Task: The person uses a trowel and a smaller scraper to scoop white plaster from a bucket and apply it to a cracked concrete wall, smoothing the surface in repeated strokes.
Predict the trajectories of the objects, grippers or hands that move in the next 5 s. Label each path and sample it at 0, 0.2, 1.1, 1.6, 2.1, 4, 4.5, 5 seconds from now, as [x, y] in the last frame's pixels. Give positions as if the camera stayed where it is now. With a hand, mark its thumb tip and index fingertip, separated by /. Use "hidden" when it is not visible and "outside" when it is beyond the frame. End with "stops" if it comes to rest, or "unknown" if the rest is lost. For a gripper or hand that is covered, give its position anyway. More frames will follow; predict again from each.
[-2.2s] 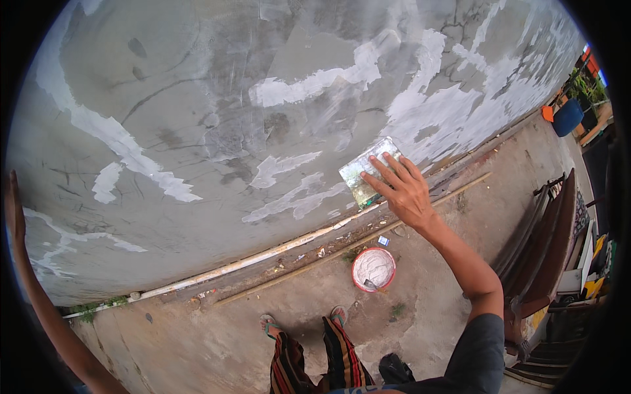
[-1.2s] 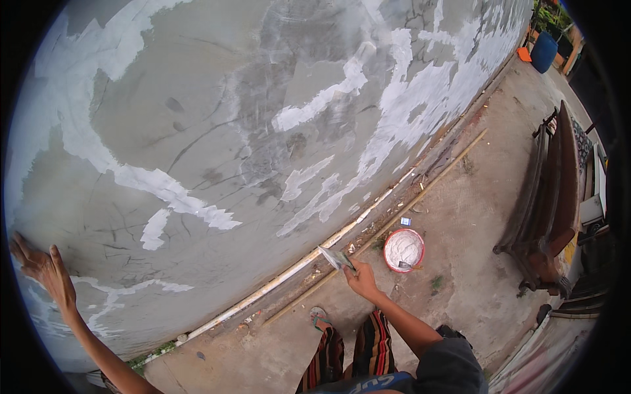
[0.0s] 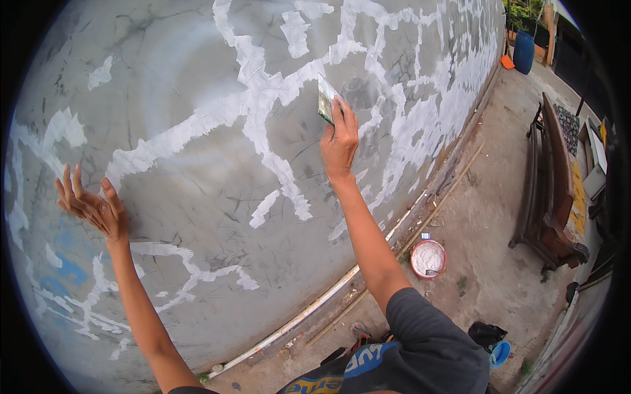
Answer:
wide metal plaster scraper with green grip: [327, 99] [305, 128] [314, 158] [298, 182] [306, 165] [320, 190] [302, 171] [282, 151]
left hand: [105, 177]/[78, 164] [105, 182]/[78, 167] [105, 183]/[77, 173] [102, 185]/[76, 175] [99, 186]/[67, 187] unknown
right hand: [330, 125]/[332, 99] [311, 153]/[307, 125] [327, 175]/[317, 152] [316, 193]/[298, 174] [326, 179]/[304, 161] [340, 194]/[318, 181] [325, 182]/[299, 164] [297, 167]/[279, 140]

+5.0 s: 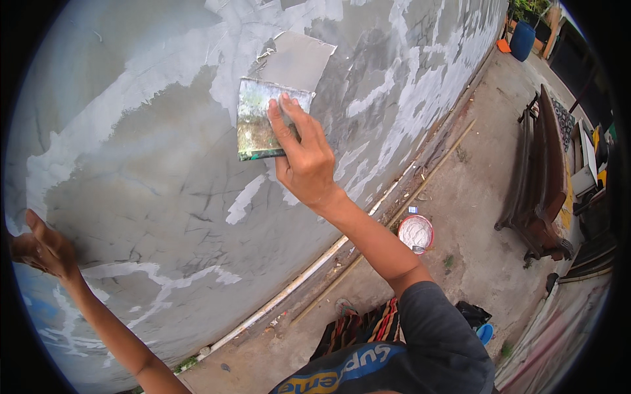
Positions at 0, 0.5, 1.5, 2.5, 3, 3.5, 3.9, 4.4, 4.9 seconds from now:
wide metal plaster scraper with green grip: [272, 119] [356, 52] [260, 121] [315, 150] [260, 107] [286, 211] [224, 162] [234, 198] [256, 220]
right hand: [291, 142]/[269, 103] [357, 64]/[356, 64] [285, 139]/[256, 107] [342, 154]/[317, 137] [280, 125]/[262, 99] [294, 216]/[285, 215] [244, 163]/[206, 160] [273, 188]/[215, 190] [286, 221]/[243, 217]

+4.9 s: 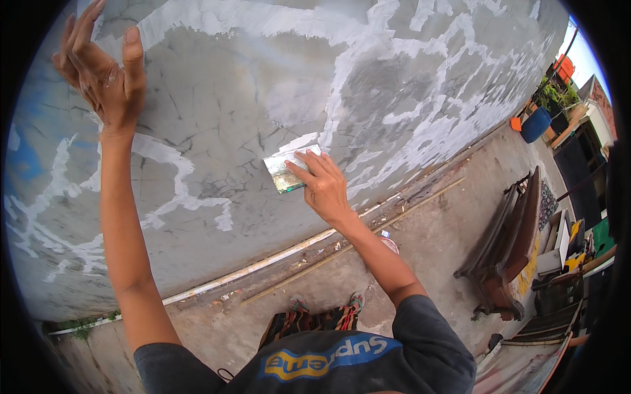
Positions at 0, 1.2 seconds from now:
wide metal plaster scraper with green grip: [293, 168] [321, 142]
right hand: [314, 179]/[286, 161] [343, 155]/[322, 133]

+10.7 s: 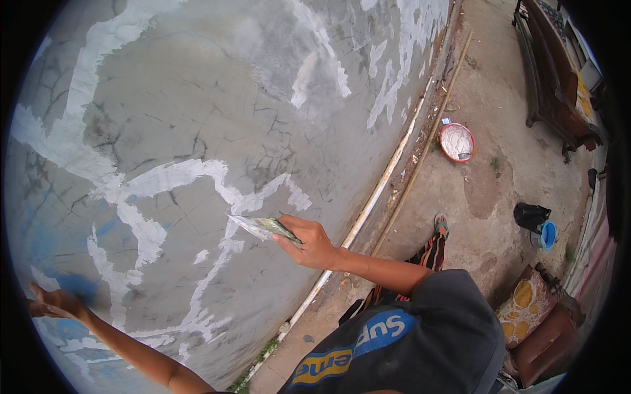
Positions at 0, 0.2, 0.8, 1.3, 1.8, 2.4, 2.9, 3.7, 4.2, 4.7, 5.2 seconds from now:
wide metal plaster scraper with green grip: [266, 230] [315, 185] [194, 44] [262, 35] [187, 64] [147, 90] [289, 20] [103, 55] [169, 4] [245, 20] [80, 128]
right hand: [274, 240]/[266, 222] [324, 185]/[313, 188] [211, 86]/[196, 41] [284, 37]/[261, 45] [223, 94]/[190, 67] [180, 123]/[143, 90] [293, 37]/[294, 29] [113, 71]/[116, 53] [161, 35]/[171, 12] [245, 32]/[247, 21] [125, 126]/[82, 104]

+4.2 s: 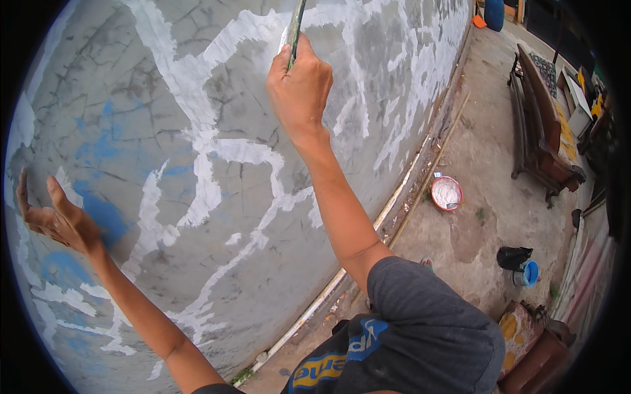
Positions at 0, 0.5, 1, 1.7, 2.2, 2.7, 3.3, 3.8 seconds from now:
wide metal plaster scraper with green grip: [293, 32] [328, 63] [213, 75] [315, 38] [199, 95] [224, 47] [205, 83] [259, 24]
right hand: [283, 50]/[289, 38] [328, 71]/[327, 64] [247, 95]/[236, 59] [320, 61]/[317, 46] [221, 122]/[205, 99] [246, 77]/[232, 53] [237, 106]/[217, 82] [262, 42]/[265, 30]

